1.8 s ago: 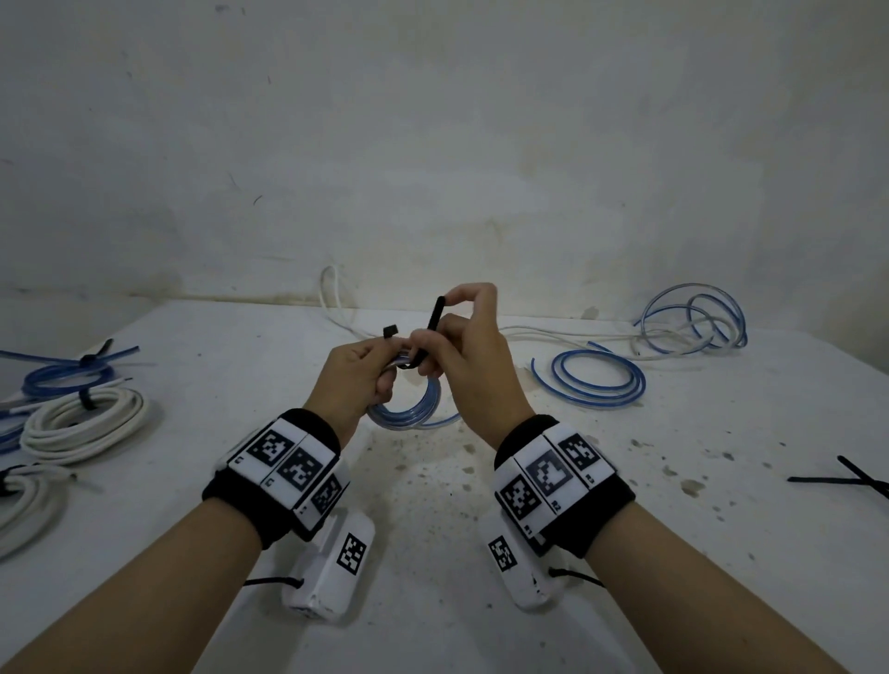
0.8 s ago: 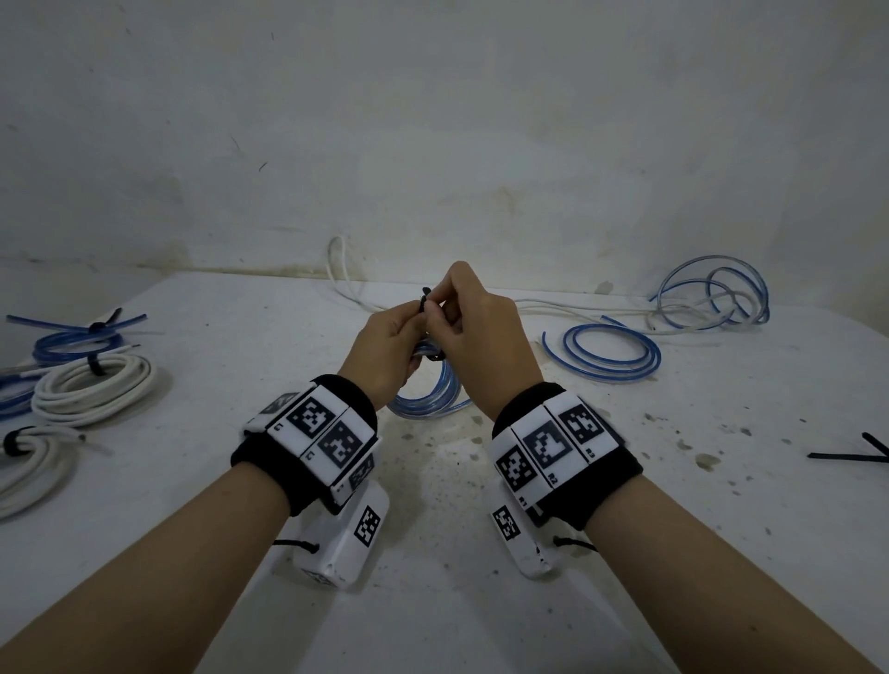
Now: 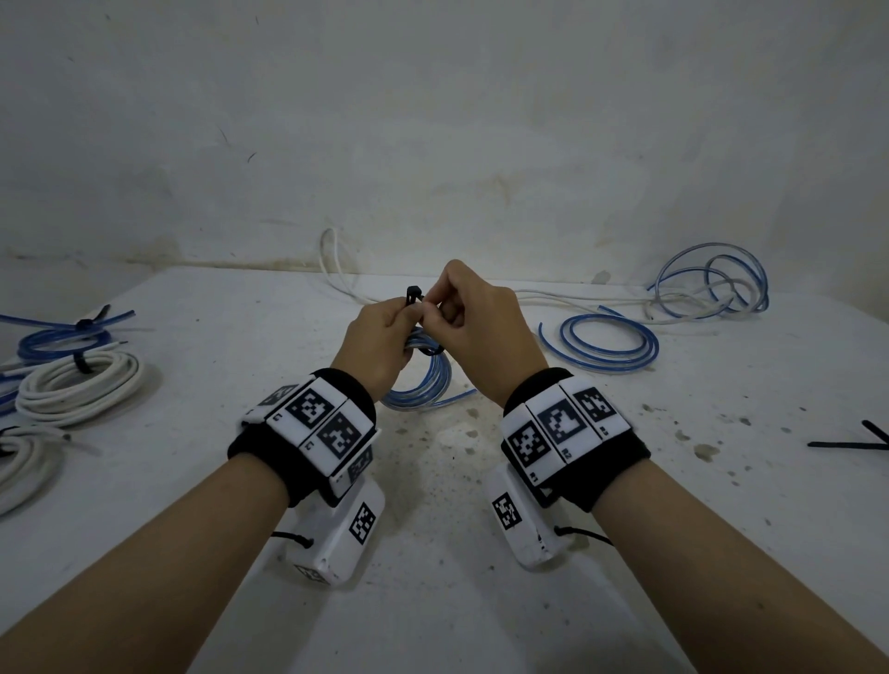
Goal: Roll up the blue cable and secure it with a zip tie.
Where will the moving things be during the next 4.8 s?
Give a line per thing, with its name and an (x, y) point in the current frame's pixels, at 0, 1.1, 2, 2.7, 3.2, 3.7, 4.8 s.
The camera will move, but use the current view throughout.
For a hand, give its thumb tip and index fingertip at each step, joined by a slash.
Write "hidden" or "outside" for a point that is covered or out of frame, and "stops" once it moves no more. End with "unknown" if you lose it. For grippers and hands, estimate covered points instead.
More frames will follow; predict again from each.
pale blue coiled cable: (418, 374) (424, 376) (417, 351) (419, 369) (409, 373) (410, 362) (331, 303)
black zip tie: (414, 299) (424, 291) (413, 269) (429, 291) (410, 291) (404, 271) (295, 276)
left hand: (415, 303)/(420, 335) (428, 298)/(443, 331) (403, 278)/(428, 288) (420, 296)/(438, 317) (377, 311)/(391, 289) (389, 260)/(395, 268) (288, 241)/(301, 255)
right hand: (424, 305)/(435, 307) (423, 296)/(434, 300) (420, 281)/(427, 288) (410, 224)/(403, 260) (389, 271)/(389, 294) (388, 239)/(398, 265) (427, 297)/(434, 298)

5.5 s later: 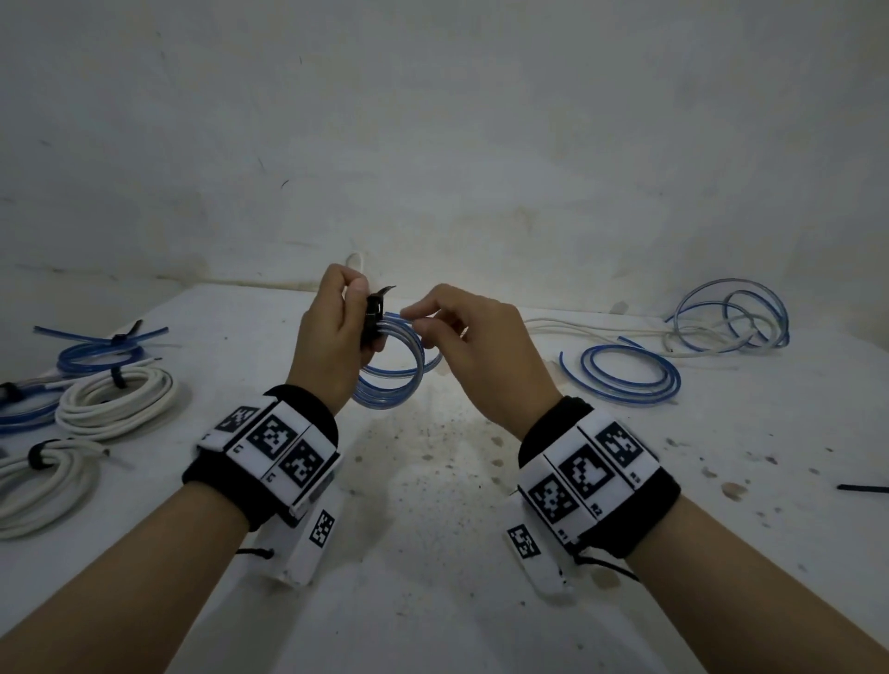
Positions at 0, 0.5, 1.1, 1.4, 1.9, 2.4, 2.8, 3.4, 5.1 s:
pale blue coiled cable: (390, 361) (404, 370) (401, 384) (397, 376) (402, 379) (396, 371) (395, 376) (410, 373) (186, 299)
black zip tie: (374, 311) (396, 314) (398, 318) (394, 315) (406, 315) (398, 295) (397, 287) (427, 266) (186, 278)
left hand: (358, 277)/(370, 300) (383, 283)/(393, 313) (361, 291)/(379, 287) (361, 305)/(359, 279) (383, 323)/(385, 278) (374, 313)/(366, 284) (371, 311)/(362, 284) (429, 300)/(413, 302) (114, 352)/(110, 335)
right hand: (420, 314)/(404, 318) (417, 320)/(417, 317) (405, 335)/(394, 313) (403, 327)/(398, 316) (404, 329)/(407, 313) (391, 306)/(403, 311) (391, 281)/(400, 294) (416, 275)/(431, 291) (185, 289)/(196, 281)

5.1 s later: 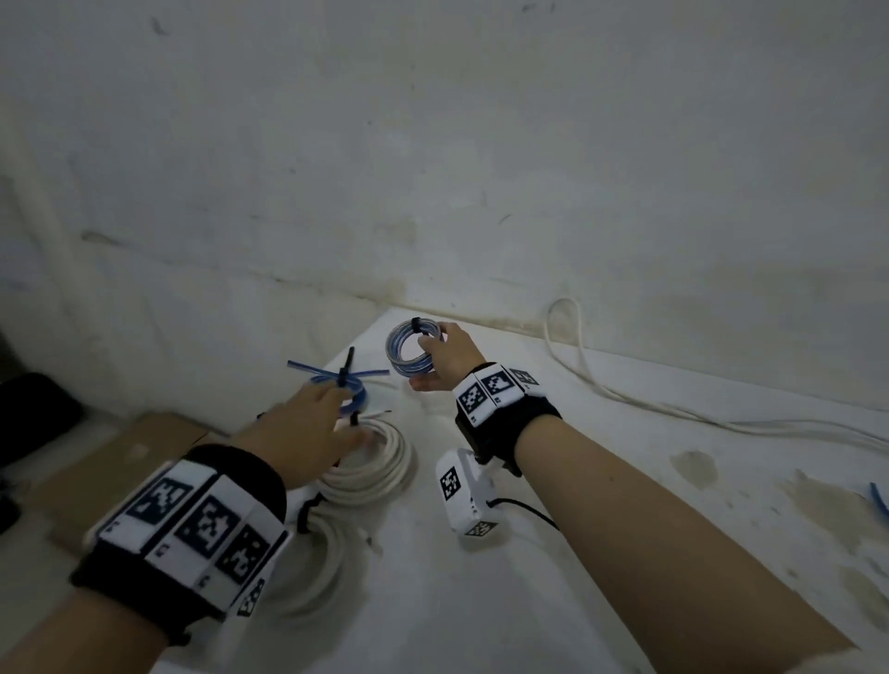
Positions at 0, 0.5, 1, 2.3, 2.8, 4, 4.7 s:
pale blue coiled cable: (414, 347) (378, 353) (375, 342) (367, 346) (370, 338) (369, 355) (369, 355)
black zip tie: (417, 325) (383, 346) (379, 333) (363, 289) (385, 307) (380, 338) (380, 338)
bright blue cable: (879, 502) (879, 502) (879, 502) (879, 502) (879, 502) (879, 502) (830, 525)
right hand: (418, 340)/(422, 327) (372, 368)/(395, 328) (370, 360)/(381, 318) (360, 303)/(362, 292) (382, 317)/(389, 313) (671, 460)/(654, 430) outside

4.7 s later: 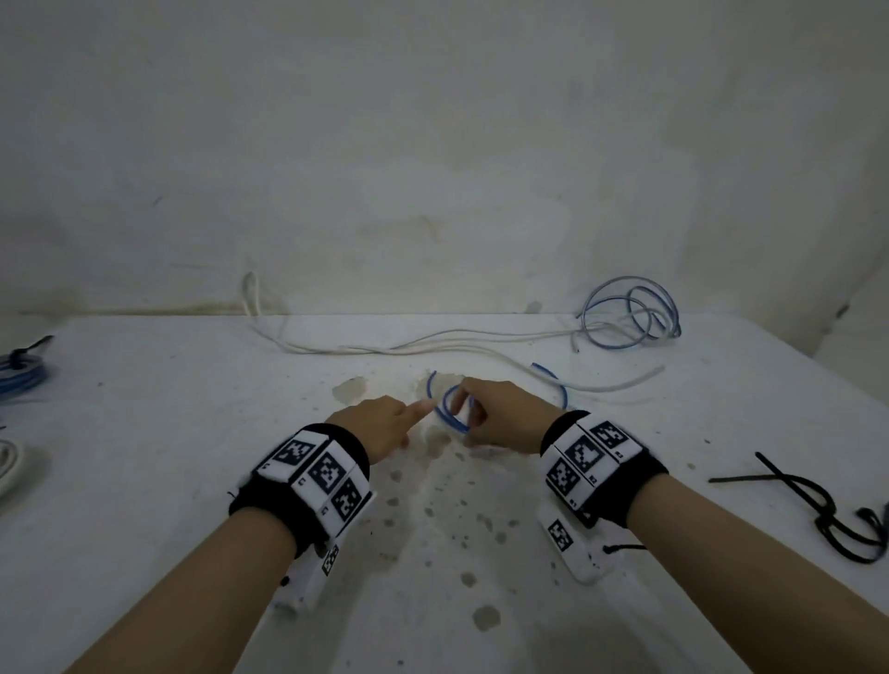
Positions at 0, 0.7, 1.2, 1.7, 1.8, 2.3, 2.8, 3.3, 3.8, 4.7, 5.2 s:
bright blue cable: (479, 403) (467, 390) (381, 322) (326, 331) (335, 332) (272, 331) (341, 380) (314, 391) (326, 434) (358, 384) (211, 318)
left hand: (432, 400)/(419, 419) (418, 291)/(425, 317) (347, 309)/(379, 302) (299, 318)/(329, 321) (297, 317)/(331, 311) (187, 275)/(213, 298) (284, 317)/(305, 355) (296, 360)/(290, 333) (313, 330)/(328, 338) (320, 304)/(329, 349) (150, 246)/(178, 288)
right hand: (466, 440)/(455, 412) (470, 229)/(476, 238) (386, 280)/(379, 288) (334, 309)/(329, 320) (335, 308)/(319, 318) (320, 390)/(323, 403) (405, 344)/(422, 322) (347, 341)/(317, 322) (309, 372)/(332, 402) (352, 317)/(355, 343) (351, 420)/(360, 419)

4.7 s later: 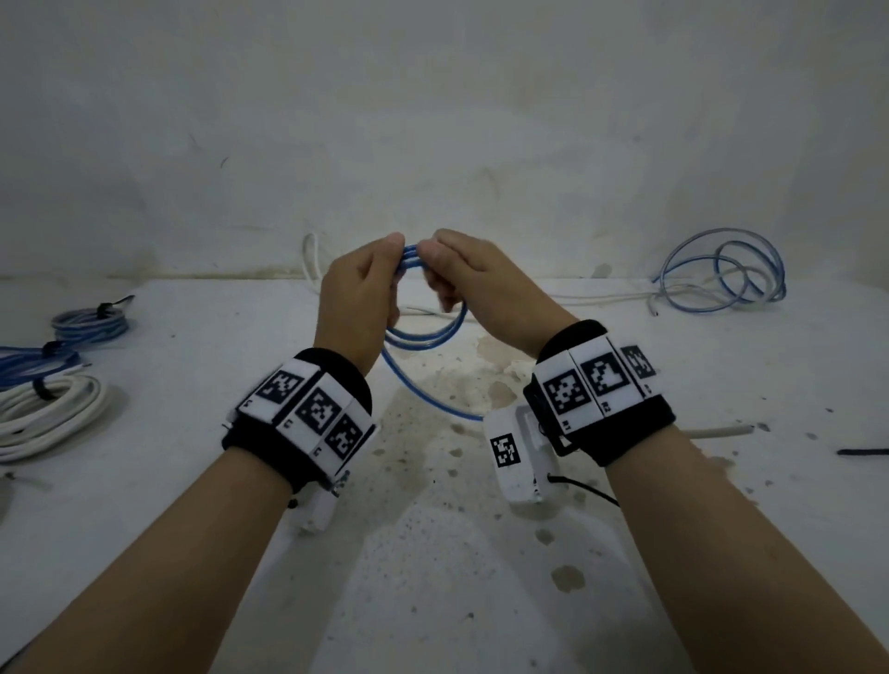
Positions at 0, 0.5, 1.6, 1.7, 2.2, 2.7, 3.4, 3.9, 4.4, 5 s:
bright blue cable: (424, 308) (276, 228) (371, 335) (377, 337) (401, 327) (377, 303) (306, 294) (376, 346) (377, 342) (360, 293)
left hand: (383, 228)/(392, 273) (215, 165)/(241, 206) (365, 275)/(356, 286) (364, 275)/(361, 297) (336, 227)/(343, 255) (351, 216)/(362, 238) (277, 236)/(282, 277) (320, 234)/(368, 320) (360, 271)/(362, 316) (322, 229)/(328, 260)
right hand: (418, 238)/(420, 269) (414, 355)/(423, 356) (365, 263)/(357, 290) (360, 282)/(358, 300) (381, 274)/(393, 270) (366, 285)/(389, 269) (413, 284)/(426, 294) (375, 286)/(379, 282) (397, 299)/(386, 290) (380, 271)/(396, 247)

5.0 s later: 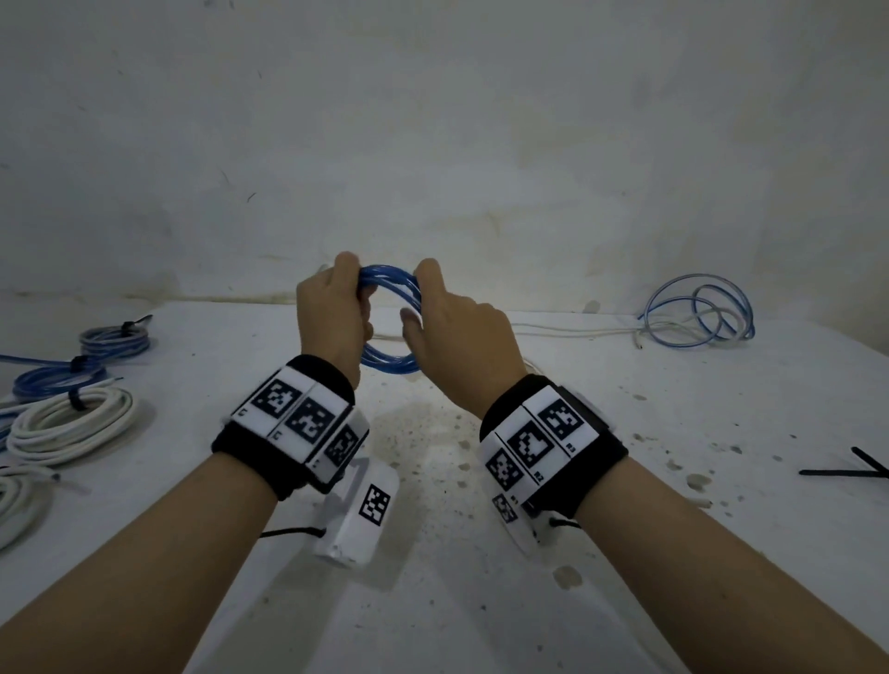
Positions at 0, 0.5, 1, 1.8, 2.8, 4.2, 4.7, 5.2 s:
bright blue cable: (389, 320) (432, 331) (541, 373) (577, 399) (434, 369) (442, 392) stops
black zip tie: (843, 472) (843, 472) (843, 472) (770, 408) (463, 321) (455, 319) (453, 323) (448, 320)
curved black zip tie: (871, 460) (871, 460) (871, 460) (810, 481) (710, 491) stops
left hand: (360, 264)/(367, 291) (415, 252)/(418, 306) (539, 309)/(539, 349) (574, 336)/(576, 376) (403, 305)/(418, 311) (435, 312)/(448, 324) (438, 313)/(455, 337) (443, 313)/(454, 340)
right hand: (408, 301)/(420, 281) (435, 293)/(447, 283) (575, 339)/(578, 368) (746, 409)/(754, 412) (440, 340)/(446, 340) (450, 323)/(454, 313) (446, 320)/(453, 321) (452, 316)/(460, 321)

